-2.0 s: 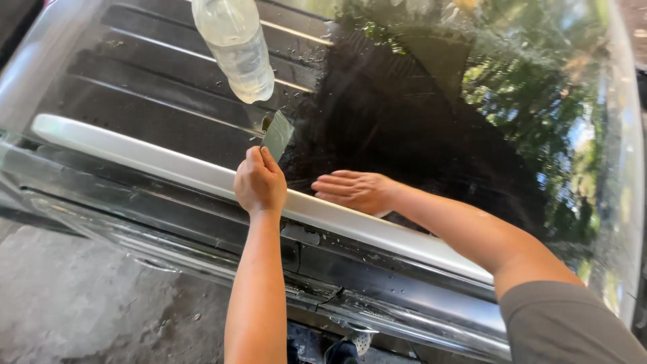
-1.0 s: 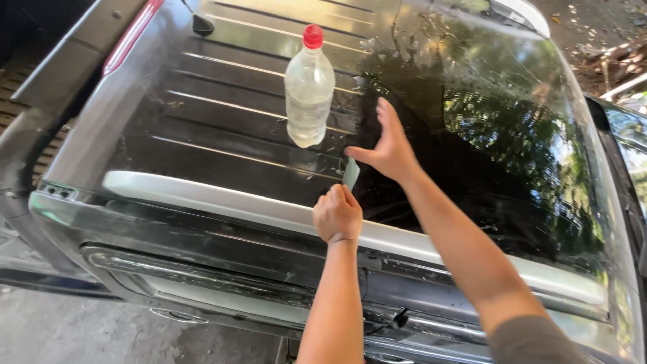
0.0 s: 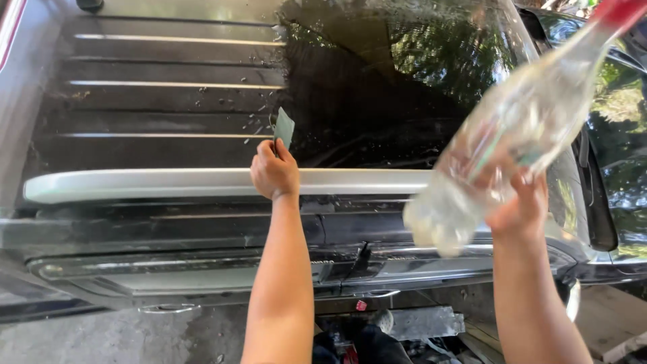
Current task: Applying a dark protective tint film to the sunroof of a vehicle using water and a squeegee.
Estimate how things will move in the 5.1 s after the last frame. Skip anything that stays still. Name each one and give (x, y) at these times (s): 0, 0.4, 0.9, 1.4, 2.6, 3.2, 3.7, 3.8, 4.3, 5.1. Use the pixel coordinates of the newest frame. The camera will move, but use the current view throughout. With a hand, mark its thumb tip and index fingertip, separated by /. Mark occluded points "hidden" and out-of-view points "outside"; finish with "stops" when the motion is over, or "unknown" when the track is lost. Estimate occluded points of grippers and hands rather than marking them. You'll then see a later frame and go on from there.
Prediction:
clear plastic water bottle with red cap: (511, 142) (449, 318) (437, 322) (551, 251) (512, 138) (528, 138) (419, 104) (377, 95) (258, 58) (255, 68)
small gray-green squeegee pad: (283, 129) (240, 190) (321, 211) (333, 147) (330, 153) (333, 156) (336, 153) (339, 153) (340, 162) (337, 159)
left hand: (278, 139)/(273, 146) (246, 197)/(234, 199) (320, 229)/(319, 216) (336, 162)/(335, 147) (331, 162)/(326, 152) (332, 163)/(327, 153) (336, 162)/(328, 150) (339, 161)/(330, 148) (342, 159)/(332, 148) (337, 162)/(332, 152)
right hand: (526, 179)/(513, 136) (482, 297)/(426, 268) (448, 281)/(404, 279) (530, 255)/(515, 198) (497, 164)/(468, 128) (516, 163)/(495, 122) (414, 133)/(396, 90) (385, 120)/(377, 64) (252, 83)/(272, 31) (477, 161)/(481, 155)

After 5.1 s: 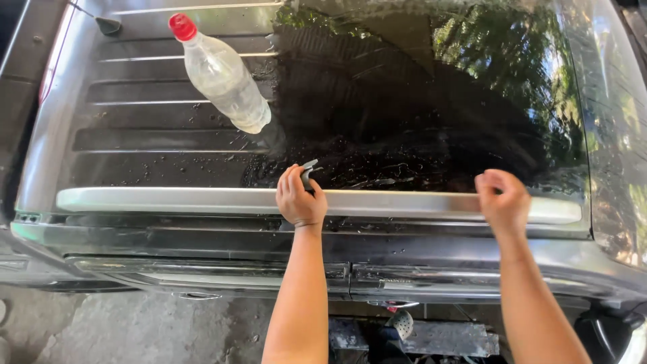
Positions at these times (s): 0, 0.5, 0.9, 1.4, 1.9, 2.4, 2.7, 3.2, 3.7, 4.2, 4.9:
small gray-green squeegee pad: (307, 174) (364, 131) (363, 120) (372, 119) (394, 139) (398, 151) (399, 147) (435, 137) (452, 119) (454, 122) (467, 129)
left hand: (309, 177)/(300, 168) (340, 142)/(347, 120) (355, 142)/(363, 113) (363, 138)/(374, 112) (378, 160)/(395, 135) (381, 166)/(398, 145) (386, 172)/(397, 141) (424, 156)/(438, 127) (445, 140)/(453, 112) (450, 138)/(460, 114) (414, 196)/(440, 180)
right hand: (476, 176)/(484, 169) (502, 177)/(503, 192) (504, 178)/(505, 194) (506, 180)/(507, 195) (506, 177)/(506, 191) (509, 177)/(508, 193) (511, 174)/(510, 188) (516, 171)/(513, 186) (510, 174)/(509, 192) (508, 177)/(508, 192) (519, 177)/(516, 189)

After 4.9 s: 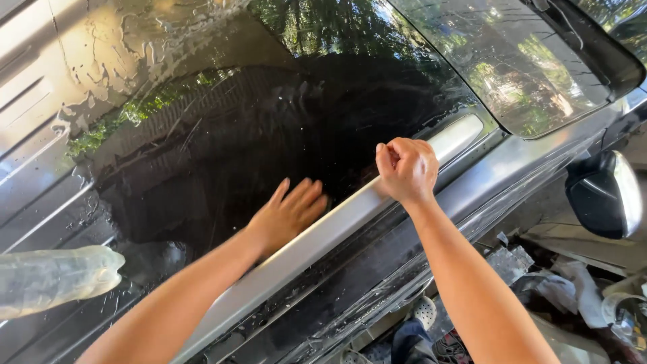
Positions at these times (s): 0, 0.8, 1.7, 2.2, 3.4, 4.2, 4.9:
small gray-green squeegee pad: (313, 128) (332, 125) (325, 196) (343, 175) (337, 189) (394, 93) (423, 97)
left hand: (313, 228)/(324, 195) (340, 146)/(334, 114) (321, 220)/(329, 191) (336, 198)/(342, 166) (335, 208)/(340, 178) (398, 110)/(395, 84) (422, 116)/(425, 89)
right hand: (380, 146)/(388, 158) (410, 161)/(414, 146) (459, 136)/(472, 117) (462, 135)/(476, 117) (458, 136)/(472, 117) (453, 143)/(469, 123) (458, 140)/(474, 120)

